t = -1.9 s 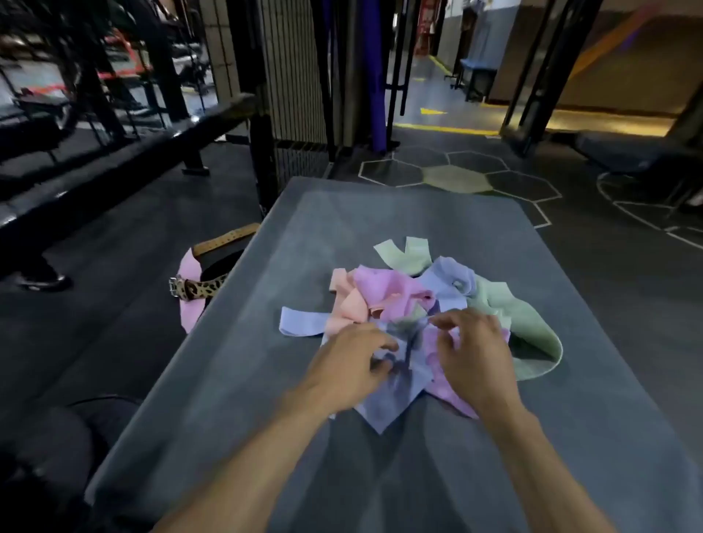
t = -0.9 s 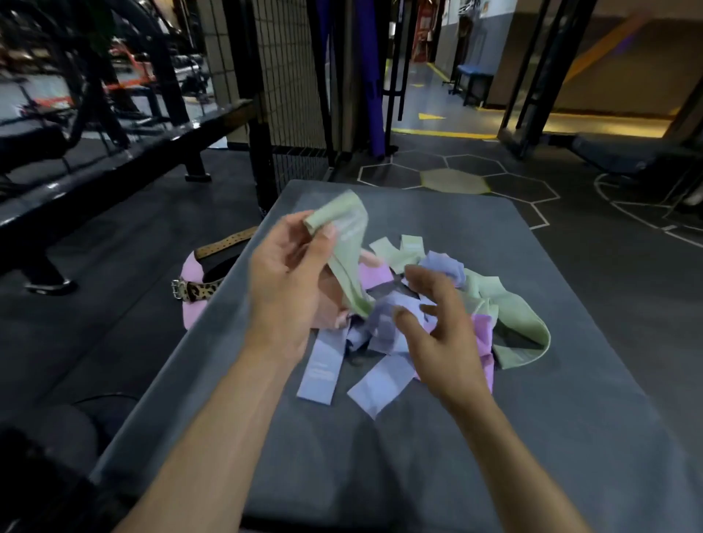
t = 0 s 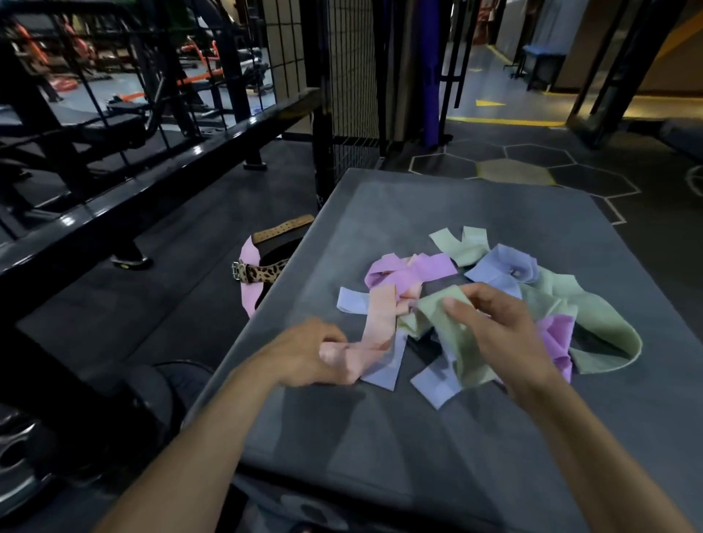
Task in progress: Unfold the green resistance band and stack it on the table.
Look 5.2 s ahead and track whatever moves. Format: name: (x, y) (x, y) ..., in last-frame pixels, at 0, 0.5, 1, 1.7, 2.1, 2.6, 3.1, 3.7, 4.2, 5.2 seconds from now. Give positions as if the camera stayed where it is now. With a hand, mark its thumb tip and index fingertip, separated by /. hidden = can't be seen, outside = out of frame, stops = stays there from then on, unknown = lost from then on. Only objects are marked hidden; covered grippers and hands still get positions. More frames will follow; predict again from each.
light green resistance band: (453, 324) (512, 288) (538, 298) (398, 350) (339, 346) (341, 349) (304, 319) (294, 320) (293, 321) (293, 313)
peach resistance band: (368, 339) (396, 320) (482, 347) (451, 358) stops
peach resistance band: (409, 295) (409, 295) (438, 278) (453, 282) stops
pinkish purple resistance band: (409, 269) (409, 269) (450, 278) (421, 294) stops
lavender blue resistance band: (383, 363) (383, 363) (456, 377) (445, 389) stops
left hand: (348, 377)/(345, 359) (390, 321)/(405, 321) (486, 346)/(479, 334) (385, 326)/(376, 356) (310, 333)/(301, 355) (281, 370)/(278, 371) (259, 364)/(253, 365) (273, 357)/(261, 352) (280, 342)/(270, 337) (346, 341)/(351, 339)
right hand: (446, 300)/(443, 307) (524, 275)/(511, 269) (551, 273)/(537, 272) (420, 334)/(412, 339) (404, 336)/(404, 317) (407, 293)/(403, 287) (342, 245)/(340, 243) (308, 259)/(307, 259) (315, 295)/(319, 287) (421, 301)/(409, 296)

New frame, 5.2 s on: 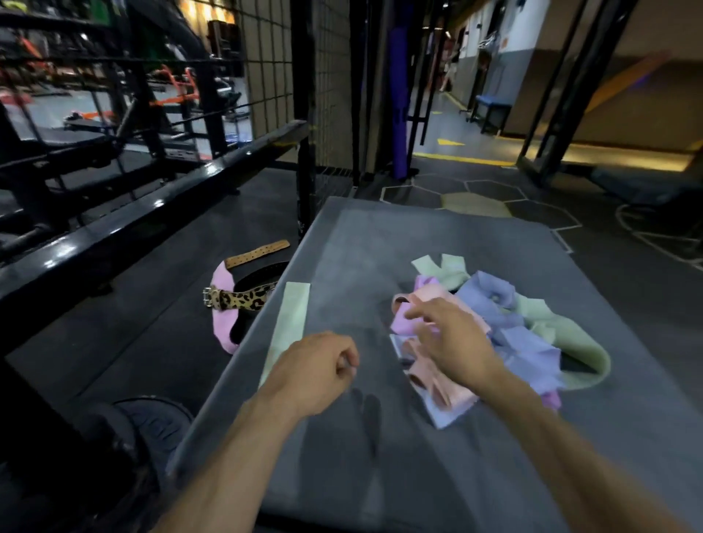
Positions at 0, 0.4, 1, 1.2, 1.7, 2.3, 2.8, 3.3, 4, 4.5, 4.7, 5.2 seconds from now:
light green resistance band: hidden (580, 343) (613, 332) (597, 335) (471, 385) (395, 378) (379, 360) (347, 330) (298, 340) (297, 350) stops
left hand: (352, 366)/(357, 364) (454, 377)/(455, 373) (514, 359)/(517, 365) (546, 326)/(566, 376) (424, 299)/(443, 303) (397, 324)/(416, 319) (372, 374)/(390, 367) (317, 389)/(316, 406) (271, 367)/(263, 383) (270, 365)/(259, 377) (269, 369)/(261, 373) (272, 367)/(263, 369)
right hand: (422, 325)/(410, 321) (600, 367)/(604, 351) (645, 340)/(638, 284) (634, 328)/(638, 263) (507, 409)/(487, 339) (431, 310)/(417, 315) (395, 268)/(391, 264) (372, 223)/(368, 223) (304, 263)/(307, 264) (292, 282)/(295, 279) (289, 282)/(292, 277) (297, 285)/(297, 282)

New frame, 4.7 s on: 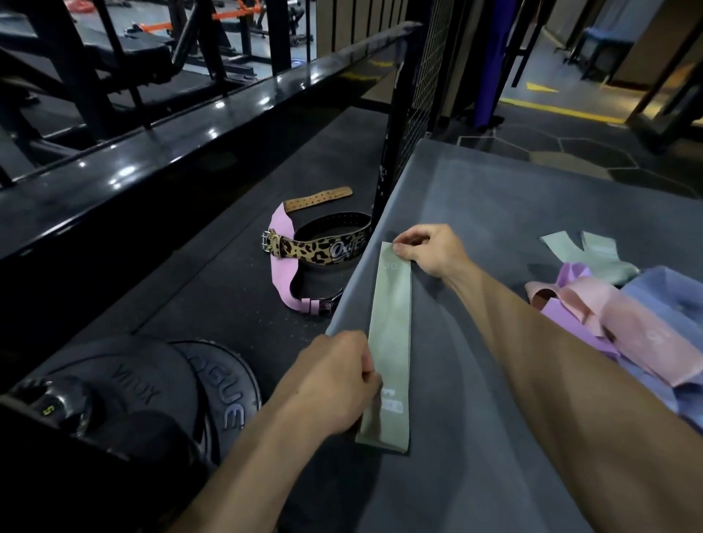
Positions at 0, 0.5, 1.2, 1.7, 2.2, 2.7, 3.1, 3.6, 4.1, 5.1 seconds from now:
light green resistance band: (391, 341) (392, 338) (393, 337) (396, 301) (393, 322) stops
light green resistance band: (591, 257) (591, 257) (591, 257) (591, 257) (583, 251) (623, 237) outside (633, 453) outside outside
left hand: (373, 369)/(366, 376) (381, 370)/(370, 372) (389, 362)/(378, 364) (420, 350)/(429, 343) (497, 354)/(500, 351) (523, 370)/(522, 365) (583, 318)/(594, 342) (612, 313)/(612, 315) outside unknown
right hand: (387, 247)/(390, 240) (394, 251)/(395, 247) (395, 251)/(399, 250) (405, 240)/(406, 242) (605, 270)/(630, 263) (641, 219)/(644, 221) outside (679, 429)/(696, 470) outside outside

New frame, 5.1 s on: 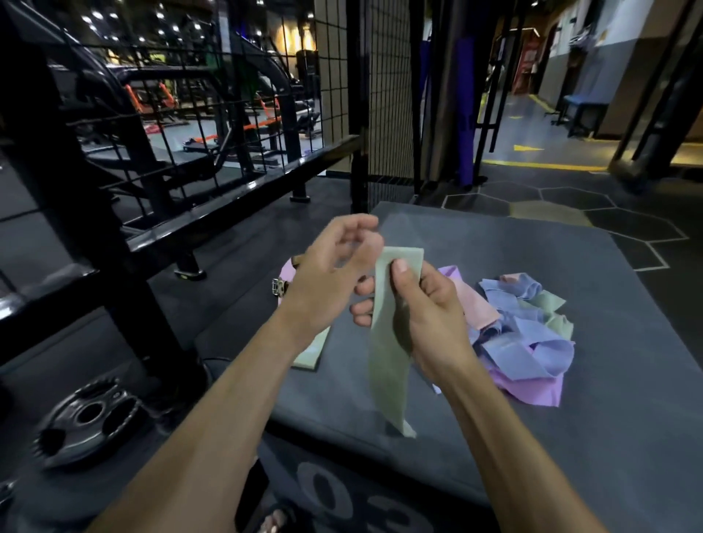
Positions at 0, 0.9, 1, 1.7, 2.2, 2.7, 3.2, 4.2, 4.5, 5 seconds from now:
light green resistance band: (391, 335) (299, 269) (296, 273) (299, 295) (298, 301) stops
left hand: (377, 239)/(381, 232) (303, 335)/(295, 344) (299, 336)/(293, 340) (300, 339)/(294, 335) (303, 340)/(291, 331) (305, 327)/(284, 321) (319, 347)/(295, 323) (324, 348)/(295, 333) (300, 367)/(297, 337) (300, 367)/(300, 340)
right hand: (399, 261)/(373, 267) (350, 217)/(336, 228) (344, 227)/(333, 237) (340, 259)/(338, 259) (335, 267)/(334, 266) (327, 256)/(338, 261) (326, 268)/(335, 267) (319, 270)/(333, 268) (342, 266)/(334, 269) (337, 265)/(331, 265)

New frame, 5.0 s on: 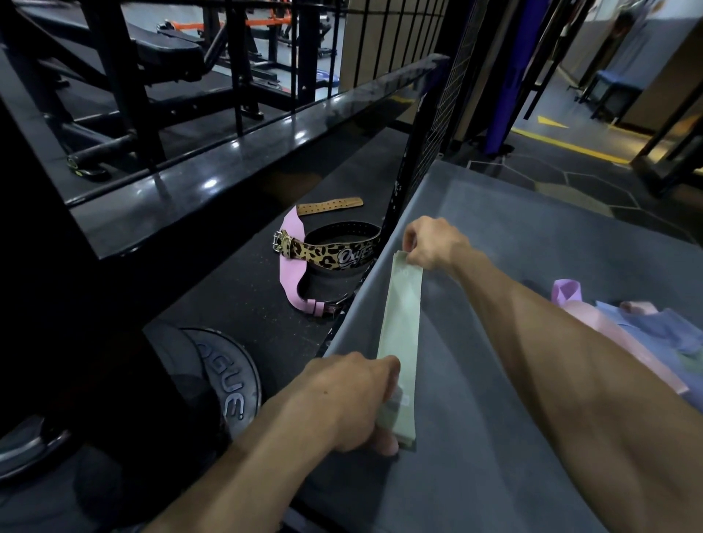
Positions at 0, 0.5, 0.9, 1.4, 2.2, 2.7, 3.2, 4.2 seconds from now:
light green resistance band: (401, 341) (400, 339) (400, 338) (402, 340) (405, 337) (409, 336) (486, 455) (486, 455)
left hand: (400, 450)/(387, 390) (385, 436)/(385, 392) (383, 432)/(385, 392) (383, 431)/(385, 390) (385, 434)/(384, 393) (380, 426)/(385, 387) (528, 422)/(509, 405) (652, 442)/(652, 435)
right hand: (414, 254)/(407, 253) (413, 253)/(403, 253) (395, 249)/(406, 250) (397, 249)/(410, 246) (416, 255)/(411, 259) (414, 256)/(416, 249) (624, 340)/(614, 334) outside

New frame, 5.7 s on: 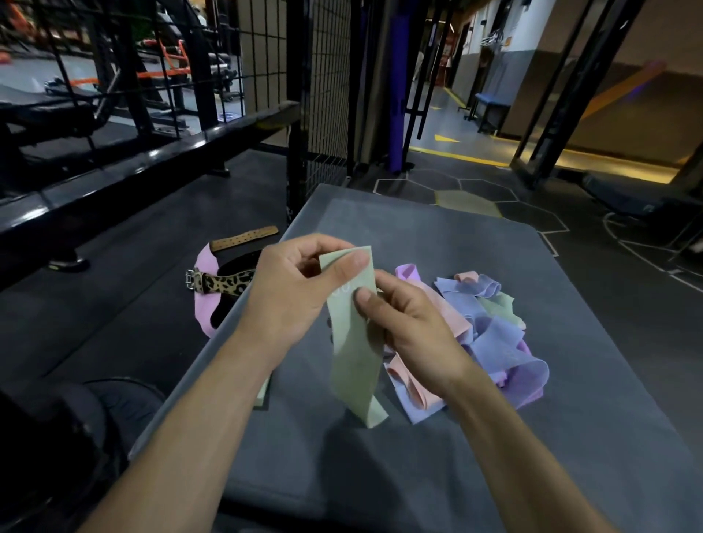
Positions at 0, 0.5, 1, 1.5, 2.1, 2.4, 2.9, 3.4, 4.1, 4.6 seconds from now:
light green resistance band: (355, 335) (326, 317) (328, 312) (303, 298) (263, 289) (260, 309) (261, 320) stops
left hand: (365, 257)/(362, 257) (335, 223)/(340, 230) (310, 252)/(347, 266) (295, 343)/(298, 359) (234, 350)/(221, 371) (226, 362)/(219, 378) (226, 367)/(235, 355) (229, 376)/(235, 359) (231, 364)/(231, 353) (283, 374)/(244, 346)
right hand: (359, 289)/(342, 288) (342, 281)/(313, 281) (347, 252)/(332, 251) (338, 198)/(325, 199) (313, 215)/(311, 210) (295, 245)/(292, 242) (284, 261)/(284, 260) (278, 267)/(280, 265) (269, 260)/(282, 257) (265, 264)/(278, 263)

